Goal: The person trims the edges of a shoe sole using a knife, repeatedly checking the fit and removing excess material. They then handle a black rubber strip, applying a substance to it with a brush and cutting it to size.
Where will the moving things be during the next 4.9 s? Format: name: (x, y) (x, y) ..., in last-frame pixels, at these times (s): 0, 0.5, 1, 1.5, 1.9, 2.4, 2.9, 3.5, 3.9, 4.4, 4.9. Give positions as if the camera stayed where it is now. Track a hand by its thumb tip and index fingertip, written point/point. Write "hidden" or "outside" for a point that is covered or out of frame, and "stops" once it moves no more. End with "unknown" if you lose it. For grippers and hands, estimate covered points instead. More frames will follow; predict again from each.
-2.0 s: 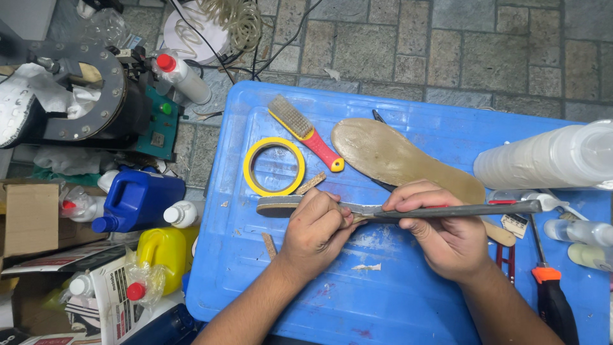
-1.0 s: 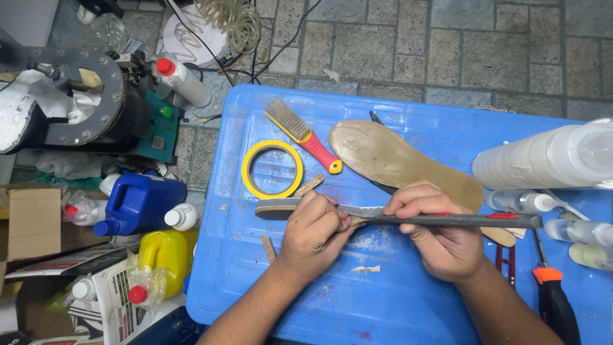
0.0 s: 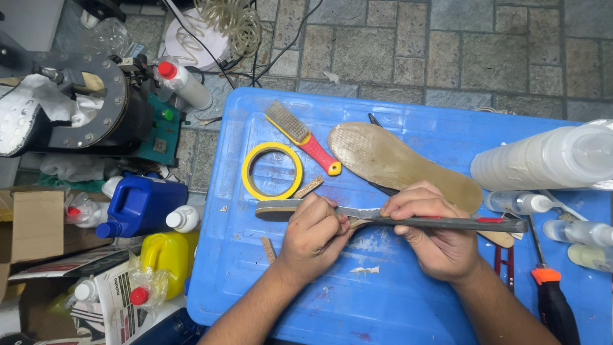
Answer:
white-topped layered shoe sole: (346, 212) (346, 212) (346, 214) (346, 213) (343, 215) (344, 216) (344, 216) (361, 219) (344, 220) (399, 235) (386, 243)
grey and red utility knife: (443, 223) (446, 230) (454, 221) (445, 235) (415, 254) (437, 257) (435, 249) (491, 217) (436, 242) hidden hidden
left hand: (354, 227)/(340, 228) (354, 227)/(341, 228) (352, 229)/(340, 230) (353, 227)/(341, 229) (353, 229)/(340, 233) (352, 231)/(339, 231) (353, 231)/(338, 232) (355, 232)/(354, 220) (350, 243)/(354, 229) (396, 301)/(396, 279) (389, 288)/(377, 234)
right hand: (389, 228)/(396, 213) (390, 228)/(398, 216) (404, 228)/(407, 215) (386, 235)/(394, 218) (366, 244)/(371, 230) (381, 247)/(391, 232) (376, 240)/(385, 226) (455, 244)/(481, 206) (413, 268)/(443, 246) (395, 275)/(400, 214) (386, 259)/(366, 251)

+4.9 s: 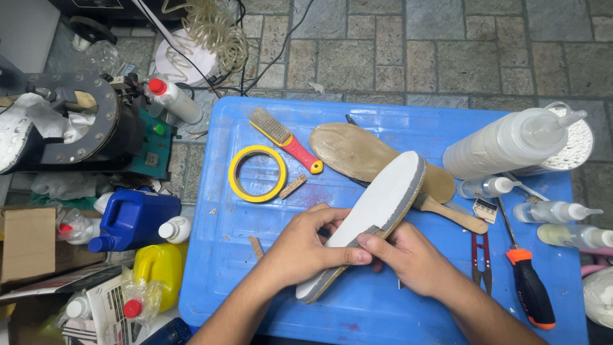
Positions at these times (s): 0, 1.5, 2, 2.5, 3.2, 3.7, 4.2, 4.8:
white-topped layered shoe sole: (366, 224) (358, 249) (357, 246) (363, 247) (408, 234) (404, 229) (415, 227) (412, 228)
brown cork offcut strip: (257, 247) (257, 247) (257, 247) (274, 242) (301, 234) (304, 229) (317, 232) (361, 277)
left hand: (367, 261)/(357, 217) (370, 240)/(343, 159) (350, 233)/(333, 160) (334, 224)/(304, 158) (296, 248)/(298, 232) (300, 238)/(292, 234) (314, 246)/(311, 233) (342, 279)/(349, 265)
right hand: (366, 239)/(350, 236) (365, 253)/(368, 232) (360, 238)/(354, 228) (374, 237)/(366, 226) (422, 223)/(427, 188) (419, 221)/(428, 190) (431, 221)/(441, 190) (426, 221)/(437, 189)

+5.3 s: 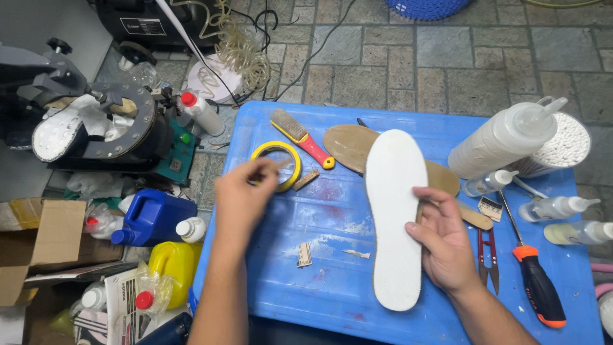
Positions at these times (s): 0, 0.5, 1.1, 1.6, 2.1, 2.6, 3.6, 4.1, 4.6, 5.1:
white-topped layered shoe sole: (397, 218) (291, 189) (300, 179) (279, 160) (276, 165) stops
grey and red utility knife: (404, 205) (404, 205) (411, 215) (413, 161) (431, 173) stops
black open-centred outsole frame: hidden hidden hidden hidden hidden outside outside outside outside (498, 301)
wooden paintbrush with orange bristles: (467, 212) (467, 212) (467, 212) (467, 212) (456, 204) (487, 205) (471, 206) stops
brown cork offcut strip: (276, 167) (264, 149) (262, 149) hidden hidden hidden hidden hidden hidden hidden
cream printed sole scrap: (305, 254) (305, 254) (305, 254) (305, 254) (316, 253) (354, 217) (424, 150) stops
left hand: (272, 176)/(270, 165) (253, 143)/(255, 136) (315, 188)/(279, 143) (288, 170)/(278, 133) (326, 263)/(316, 235) (368, 265)/(372, 255) (380, 158)/(387, 153) (379, 159)/(379, 162) (406, 159)/(401, 164) (472, 249)/(475, 208)
right hand: (409, 228)/(416, 189) (293, 213)/(292, 176) (411, 241)/(419, 221) (428, 190)/(429, 169) (451, 226)/(459, 210) (471, 219)/(484, 213) outside outside outside (523, 317)/(518, 302)

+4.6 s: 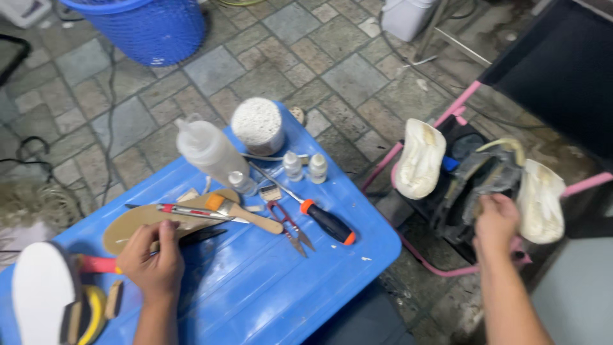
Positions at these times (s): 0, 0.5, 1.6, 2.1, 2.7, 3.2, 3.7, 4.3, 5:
black rubber strip: (201, 236) (201, 236) (201, 238) (239, 253) (233, 253) (228, 261) (238, 262) (242, 257) (257, 249)
black open-centred outsole frame: (476, 192) (305, 271) outside stops
tan shoe sole: (170, 220) (170, 220) (170, 220) (170, 220) (170, 220) (170, 220) (170, 220) (194, 215) (174, 225)
left hand: (166, 222)/(170, 226) (224, 273)/(212, 235) (132, 257)/(137, 242) (133, 258)/(131, 247) (181, 279)/(178, 259) (193, 281)/(191, 256) (196, 271)/(193, 254) (134, 204)/(148, 197) (137, 214)/(136, 206)
right hand: (485, 192)/(488, 191) (330, 264)/(323, 255) (207, 265)/(196, 255) (230, 279)/(225, 256) (204, 275)/(198, 261) (213, 276)/(212, 267) (223, 272)/(215, 274) (224, 263)/(212, 253) (228, 233)/(208, 243)

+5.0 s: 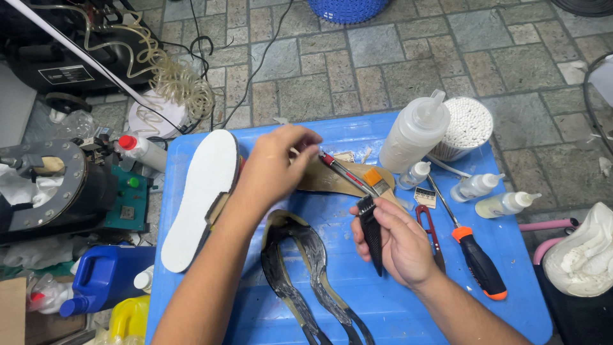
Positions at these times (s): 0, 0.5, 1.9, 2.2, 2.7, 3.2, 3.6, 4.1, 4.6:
black rubber strip: (372, 234) (354, 216) (353, 234) (350, 245) (347, 234) (358, 252) (366, 227) (347, 236) (375, 224)
black open-centred outsole frame: (306, 278) (306, 278) (306, 278) (306, 278) (306, 278) (300, 288) (302, 286) (305, 290) (308, 287)
left hand: (315, 149)/(316, 142) (358, 237)/(358, 205) (362, 244)/(346, 254) (351, 259)/(337, 249) (349, 248)/(343, 259) (288, 226)/(283, 209) (284, 233)/(277, 204) (300, 246)/(300, 224) (312, 236)/(308, 221)
right hand: (380, 210)/(354, 208) (365, 228)/(363, 212) (364, 231)/(366, 222) (369, 242)/(364, 238) (367, 247)/(363, 233) (361, 235)/(356, 228) (357, 241)/(349, 228) (331, 248)/(335, 243) (359, 233)/(367, 215)

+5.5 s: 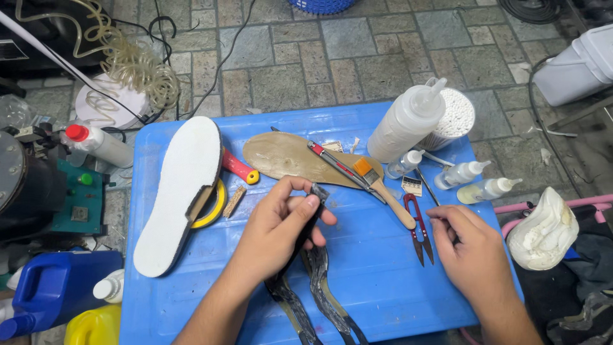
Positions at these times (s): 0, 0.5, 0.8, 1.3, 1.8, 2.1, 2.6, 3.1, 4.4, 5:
grey and red utility knife: (345, 171) (345, 171) (345, 171) (330, 161) (391, 176) (404, 168) (339, 195) (335, 202) stops
black rubber strip: (308, 222) (305, 210) (304, 207) (297, 205) (289, 200) (280, 188) (290, 199) (293, 200) stops
left hand: (314, 201)/(318, 197) (324, 212)/(323, 211) (319, 205)/(327, 205) (305, 207)/(315, 201) (296, 199)/(307, 197) (288, 185)/(297, 186) (307, 198)/(309, 192) (312, 197)/(310, 194) (317, 199)/(308, 193) (318, 199)/(307, 200)
right hand: (434, 222)/(432, 213) (402, 214)/(401, 204) (405, 224)/(403, 212) (346, 184)/(341, 164) (385, 184)/(384, 173) (429, 177)/(436, 166) (346, 216)/(345, 188) (338, 218)/(338, 192) stops

